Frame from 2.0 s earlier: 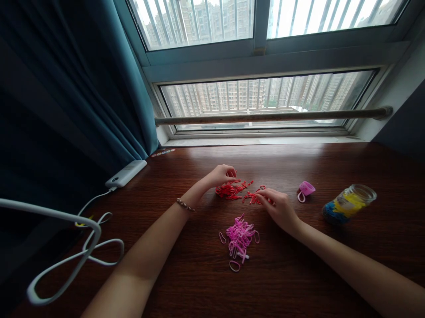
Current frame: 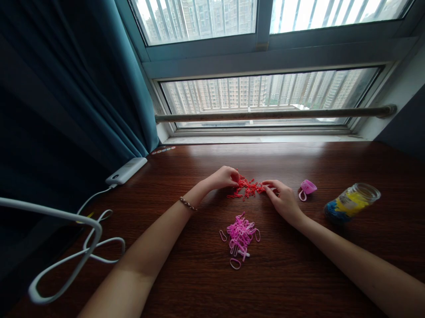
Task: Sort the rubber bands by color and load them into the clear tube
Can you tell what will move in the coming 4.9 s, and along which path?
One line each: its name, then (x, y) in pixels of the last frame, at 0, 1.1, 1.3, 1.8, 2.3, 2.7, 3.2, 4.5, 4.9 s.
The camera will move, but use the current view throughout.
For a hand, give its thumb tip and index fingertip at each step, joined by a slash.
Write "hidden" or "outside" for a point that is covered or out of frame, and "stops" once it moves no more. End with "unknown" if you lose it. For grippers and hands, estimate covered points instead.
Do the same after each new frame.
left hand: (241, 186)/(239, 185) (228, 174)/(238, 168) (232, 178)/(242, 174) (233, 195)/(237, 179) (236, 192)/(237, 190) (240, 177)/(241, 176) (239, 174)/(240, 174) (236, 176)/(241, 173) (240, 174)/(230, 179)
right hand: (266, 187)/(262, 184) (267, 188)/(262, 185) (264, 191)/(260, 185) (251, 198)/(246, 188) (239, 192)/(238, 186) (254, 178)/(250, 177) (255, 174)/(250, 174) (251, 175)/(248, 177) (248, 173)/(252, 179)

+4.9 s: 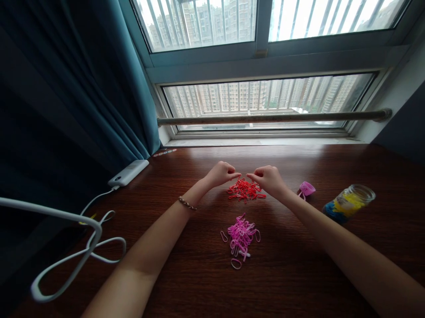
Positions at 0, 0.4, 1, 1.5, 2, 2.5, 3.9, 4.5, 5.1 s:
pile of pink rubber bands: (241, 236) (241, 236) (241, 237) (243, 238) (244, 238) (245, 241) (246, 243) (250, 246) (252, 244)
small bunch of pink rubber bands: hidden hidden hidden hidden hidden hidden hidden (260, 227) (299, 202)
left hand: (241, 175)/(231, 180) (238, 174)/(245, 170) (239, 277)/(238, 233) (236, 249)/(242, 239) (241, 270)/(244, 222) (237, 253)/(244, 234) (239, 255)/(245, 242) (238, 252)/(245, 238) (235, 249)/(246, 242)
right hand: (248, 174)/(252, 181) (250, 175)/(248, 174) (251, 243)/(249, 234) (245, 259)/(236, 229) (247, 256)/(240, 224) (247, 266)/(241, 238) (254, 248)/(252, 246) (263, 232)/(259, 231) (305, 208)/(297, 206)

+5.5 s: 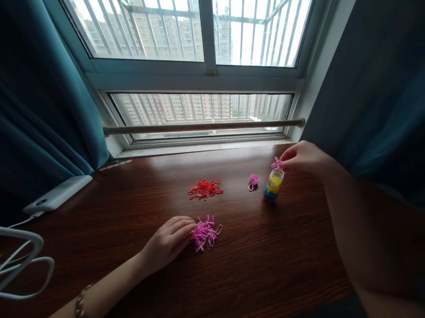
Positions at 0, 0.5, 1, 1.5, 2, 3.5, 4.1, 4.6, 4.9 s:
small bunch of pink rubber bands: (277, 163) (273, 169) (273, 172) (273, 173) (273, 173) (276, 178) stops
right hand: (281, 166)/(281, 168) (279, 173)/(276, 171) (280, 174)/(276, 175) (268, 169)/(273, 174) (276, 171)/(272, 170) (281, 172)/(277, 172) (255, 184)/(250, 187) (250, 192)/(247, 195) (251, 191)/(247, 191)

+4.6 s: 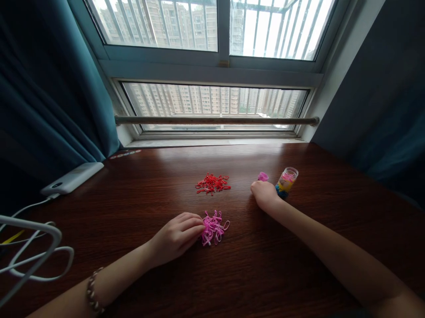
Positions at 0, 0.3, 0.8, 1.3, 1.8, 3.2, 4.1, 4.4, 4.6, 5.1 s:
left hand: (198, 235)/(209, 230) (198, 235)/(209, 230) (199, 236)/(209, 231) (198, 235)/(209, 231) (202, 245)/(204, 219) (227, 208)/(226, 207) (221, 205)/(225, 205) (221, 205)/(224, 202) (221, 207)/(220, 205) (215, 199)/(213, 196)
right hand: (258, 189)/(255, 192) (260, 189)/(256, 189) (260, 187)/(256, 187) (253, 186)/(247, 185) (247, 194)/(244, 194) (225, 204)/(221, 204) (224, 205)/(222, 206) (226, 205)/(223, 207) (225, 207)/(221, 209) (258, 178)/(256, 163)

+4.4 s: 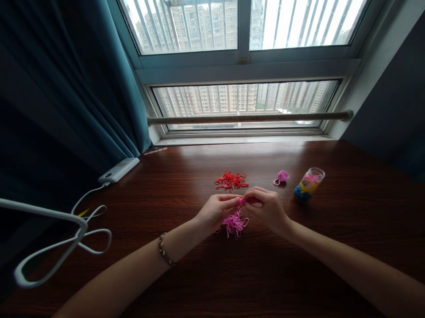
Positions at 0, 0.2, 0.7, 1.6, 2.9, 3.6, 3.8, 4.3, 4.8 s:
clear plastic tube: (309, 185) (309, 185) (309, 185) (260, 196) (264, 206) (278, 190) (275, 190) (267, 190) (267, 190)
small bunch of pink rubber bands: (242, 202) (241, 203) (235, 194) (252, 182) (262, 196) hidden hidden hidden hidden
left hand: (241, 200)/(243, 198) (241, 203)/(240, 201) (235, 194)/(233, 192) (251, 186)/(249, 183) (262, 202)/(265, 196) (228, 218)/(230, 199) (217, 230)/(219, 209) (225, 230)/(223, 227) (233, 224)/(228, 219)
right hand: (245, 202)/(243, 203) (245, 203)/(241, 204) (280, 176)/(279, 160) (253, 206)/(250, 188) (254, 212)/(257, 192) (270, 193)/(278, 185) (267, 195)/(277, 183) (242, 236)/(241, 222) (240, 220)/(238, 223)

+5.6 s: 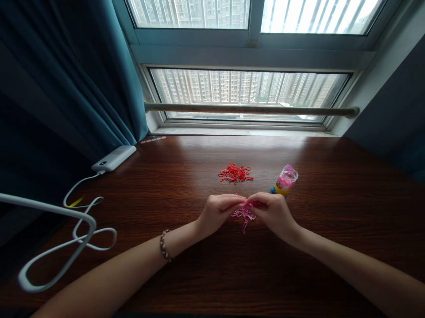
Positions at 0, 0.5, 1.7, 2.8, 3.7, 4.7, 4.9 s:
left hand: (242, 208)/(247, 203) (243, 203)/(247, 201) (243, 201)/(247, 197) (242, 204)/(242, 198) (243, 204)/(243, 202) (241, 201)/(242, 197) (240, 200)/(240, 196)
right hand: (248, 207)/(246, 206) (246, 205)/(242, 203) (247, 201)/(245, 202) (244, 207)/(241, 206) (246, 204)/(242, 201) (250, 196)/(250, 198) (251, 195)/(251, 197)

